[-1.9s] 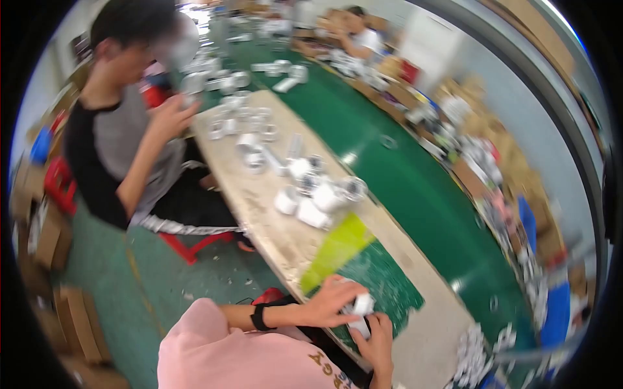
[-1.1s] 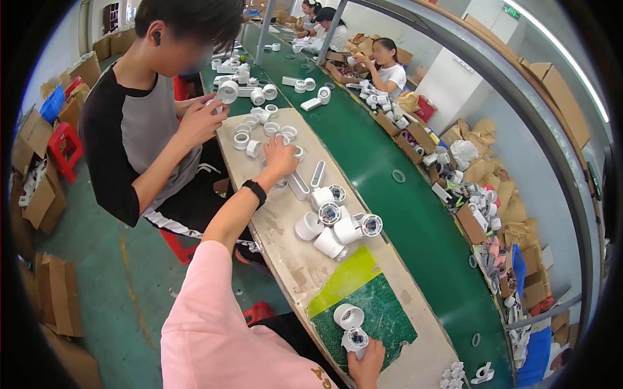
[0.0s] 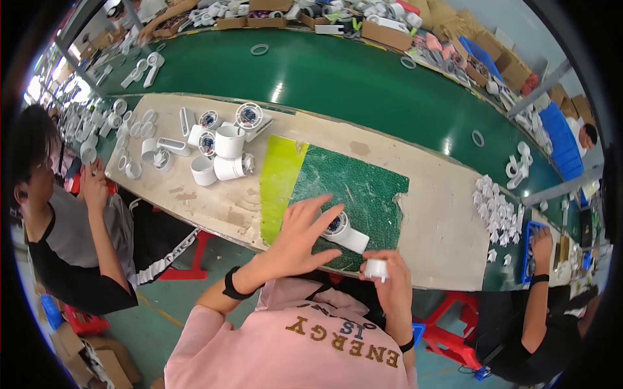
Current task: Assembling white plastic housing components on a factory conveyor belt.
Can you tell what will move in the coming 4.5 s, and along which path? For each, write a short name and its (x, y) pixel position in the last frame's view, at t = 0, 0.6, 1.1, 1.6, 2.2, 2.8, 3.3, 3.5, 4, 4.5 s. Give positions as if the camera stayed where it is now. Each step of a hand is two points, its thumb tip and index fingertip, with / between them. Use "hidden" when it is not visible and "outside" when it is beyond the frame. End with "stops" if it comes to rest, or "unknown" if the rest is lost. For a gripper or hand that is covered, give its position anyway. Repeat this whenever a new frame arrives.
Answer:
white handheld fan body: (343, 231) (330, 238) (332, 264) (328, 276) (329, 287) (328, 290) (327, 289) (328, 282) (314, 263) (324, 264)
white round housing cap: (376, 269) (374, 238) (364, 245) (356, 268) (356, 276) (356, 279) (350, 274) (355, 269) (325, 245) (323, 246)
left hand: (335, 251)/(342, 207) (327, 249)/(331, 215) (335, 262)/(352, 233) (335, 270)/(353, 240) (336, 282)/(355, 249) (336, 286)/(355, 249) (335, 284)/(354, 246) (333, 276)/(357, 235) (314, 240)/(338, 227) (318, 262)/(338, 220)
right hand: (393, 258)/(374, 255) (379, 241)/(374, 220) (363, 263)/(371, 230) (355, 289)/(362, 260) (356, 297)/(370, 264) (353, 299)/(371, 264) (346, 294)/(364, 261) (348, 288)/(372, 243) (331, 272)/(351, 231) (319, 269)/(352, 222)

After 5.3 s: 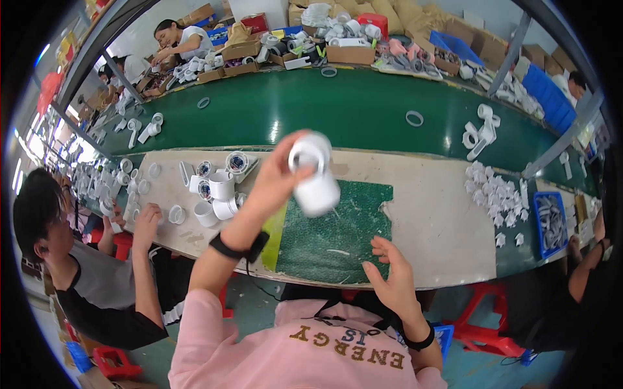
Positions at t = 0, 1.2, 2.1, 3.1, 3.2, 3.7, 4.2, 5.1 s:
white handheld fan body: (313, 180) (286, 100) stops
white handheld fan body: (479, 137) (469, 137) (380, 188) (362, 252) (360, 260) (364, 269) (373, 270) (371, 274)
small white fan impeller: (500, 240) (500, 240) (500, 240) hidden hidden (503, 241) (386, 249) (385, 252)
left hand: (314, 170)/(308, 138) (344, 185)/(351, 186) (368, 197)/(356, 175) (356, 248)/(372, 220) (354, 256)/(363, 228) (359, 262)/(377, 235) (363, 263)/(378, 235) (367, 260)/(377, 241)
right hand: (365, 267)/(380, 238) (468, 147)/(483, 148) (404, 220)/(401, 211) (487, 232)/(498, 226) (497, 236)/(507, 233) (495, 240)/(507, 240) (379, 256)/(384, 240) (382, 264)/(387, 241)

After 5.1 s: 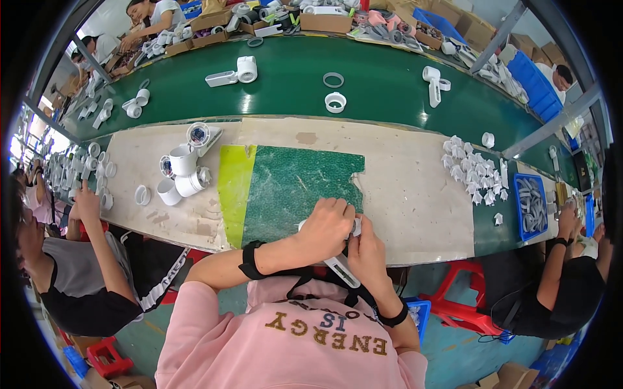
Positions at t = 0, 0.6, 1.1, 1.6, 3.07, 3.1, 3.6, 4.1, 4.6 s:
white handheld fan body: (340, 253) (367, 234) (348, 235) (314, 240) (294, 161) (295, 145) (341, 58) (316, 57) (316, 57)
small white fan impeller: (356, 227) (360, 215) (352, 215) (341, 215) hidden hidden hidden hidden hidden
white handheld fan body: (434, 84) (434, 84) (434, 84) (434, 84) (434, 84) (434, 84) (404, 75) (361, 162) (339, 222)
left hand: (337, 235)/(348, 214) (348, 228)/(347, 209) (353, 223)/(352, 202) (332, 223)/(339, 199) (295, 171)/(306, 156) (291, 153)/(300, 137) (317, 94)/(313, 65) (328, 138)/(343, 153) (321, 212)/(329, 184)
right hand: (354, 239)/(359, 215) (338, 244)/(363, 204) (339, 235)/(361, 200) (338, 235)/(347, 201) (344, 188)/(353, 162) (356, 173)/(366, 149) (388, 107)/(393, 92) (377, 217)/(377, 195) (450, 230)/(462, 216)

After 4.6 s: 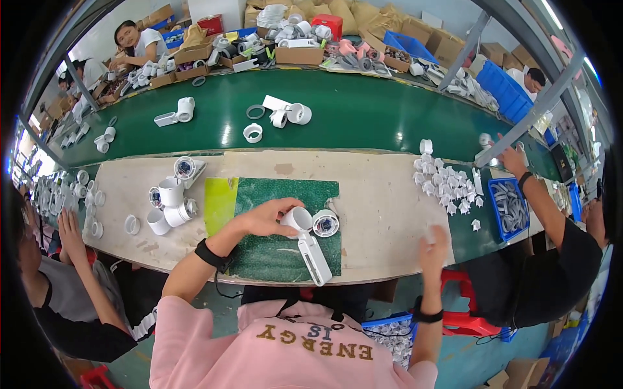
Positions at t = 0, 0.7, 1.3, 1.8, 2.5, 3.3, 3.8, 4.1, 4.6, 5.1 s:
white handheld fan body: (310, 238) (321, 239) (328, 240) (330, 253) (331, 255) (332, 250) (293, 120) (257, 88) stops
small white fan impeller: hidden (453, 211) (356, 238) (346, 243) (348, 246) (347, 242) hidden hidden hidden hidden
white handheld fan body: hidden (466, 133) (466, 133) (466, 133) (466, 133) (466, 133) (466, 133) (466, 133) (453, 128) (423, 132)
left hand: (298, 234)/(304, 208) (324, 233)/(333, 208) (322, 249)/(334, 214) (329, 258)/(339, 224) (325, 261)/(340, 228) (330, 252)/(346, 227) (304, 132)/(306, 102) (362, 195)/(366, 193) (353, 184)/(357, 193) (363, 178)/(366, 180)
right hand: (425, 240)/(435, 226) (444, 212)/(457, 209) (352, 249)/(363, 230) (340, 253)/(350, 232) (343, 257)/(354, 232) (336, 244)/(351, 219) (386, 210)/(397, 191) (421, 178)/(425, 170) (443, 149)/(446, 151) (451, 170)/(450, 166)

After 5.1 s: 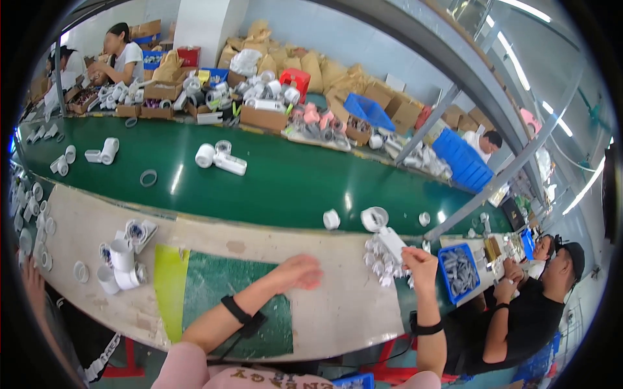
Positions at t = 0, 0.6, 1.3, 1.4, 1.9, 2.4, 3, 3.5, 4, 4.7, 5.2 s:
white handheld fan body: (384, 231) (304, 353) (306, 351) (311, 355) (311, 357) (311, 356) (307, 353) (308, 357) (304, 358) (290, 338) (193, 195)
small white fan impeller: hidden (387, 281) (321, 310) (310, 314) (307, 321) (305, 322) (304, 322) (305, 329) hidden hidden hidden
left hand: (317, 263)/(318, 263) (279, 313)/(299, 311) (292, 333)/(288, 306) (295, 337)/(293, 308) (298, 338)/(299, 307) (297, 338)/(300, 309) (292, 341)/(298, 312) (289, 343)/(301, 319) (275, 342)/(296, 317) (269, 315)/(284, 304) (300, 283)/(304, 268)
right hand: (405, 253)/(403, 249) (383, 286)/(390, 282) (326, 302)/(323, 311) (315, 306)/(310, 312) (309, 309)/(305, 320) (306, 310)/(300, 320) (294, 325)/(304, 326) (286, 340)/(305, 330) (290, 346)/(300, 329) (291, 335)/(300, 319) (321, 318)/(321, 314)

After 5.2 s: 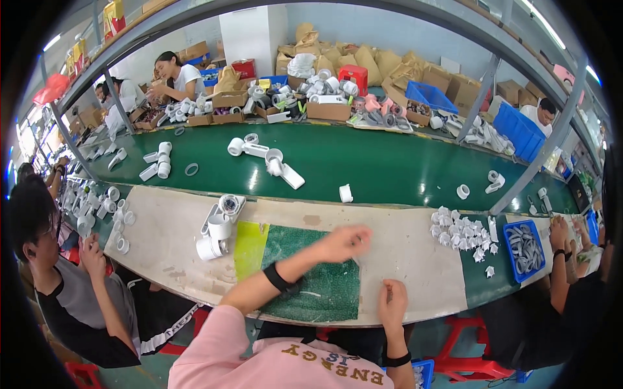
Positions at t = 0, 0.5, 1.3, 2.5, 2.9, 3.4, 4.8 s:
left hand: (368, 250)/(372, 236) (377, 240)/(383, 247) (388, 241)/(392, 247) (387, 248)/(389, 246) (385, 247)/(388, 247) (386, 246)/(388, 245) (243, 258)/(273, 264)
right hand: (386, 289)/(387, 285) (384, 291)/(385, 288) (390, 290)/(390, 288) (459, 257)/(459, 252) (425, 255)/(425, 257) (417, 255)/(417, 255) (416, 255)/(417, 255)

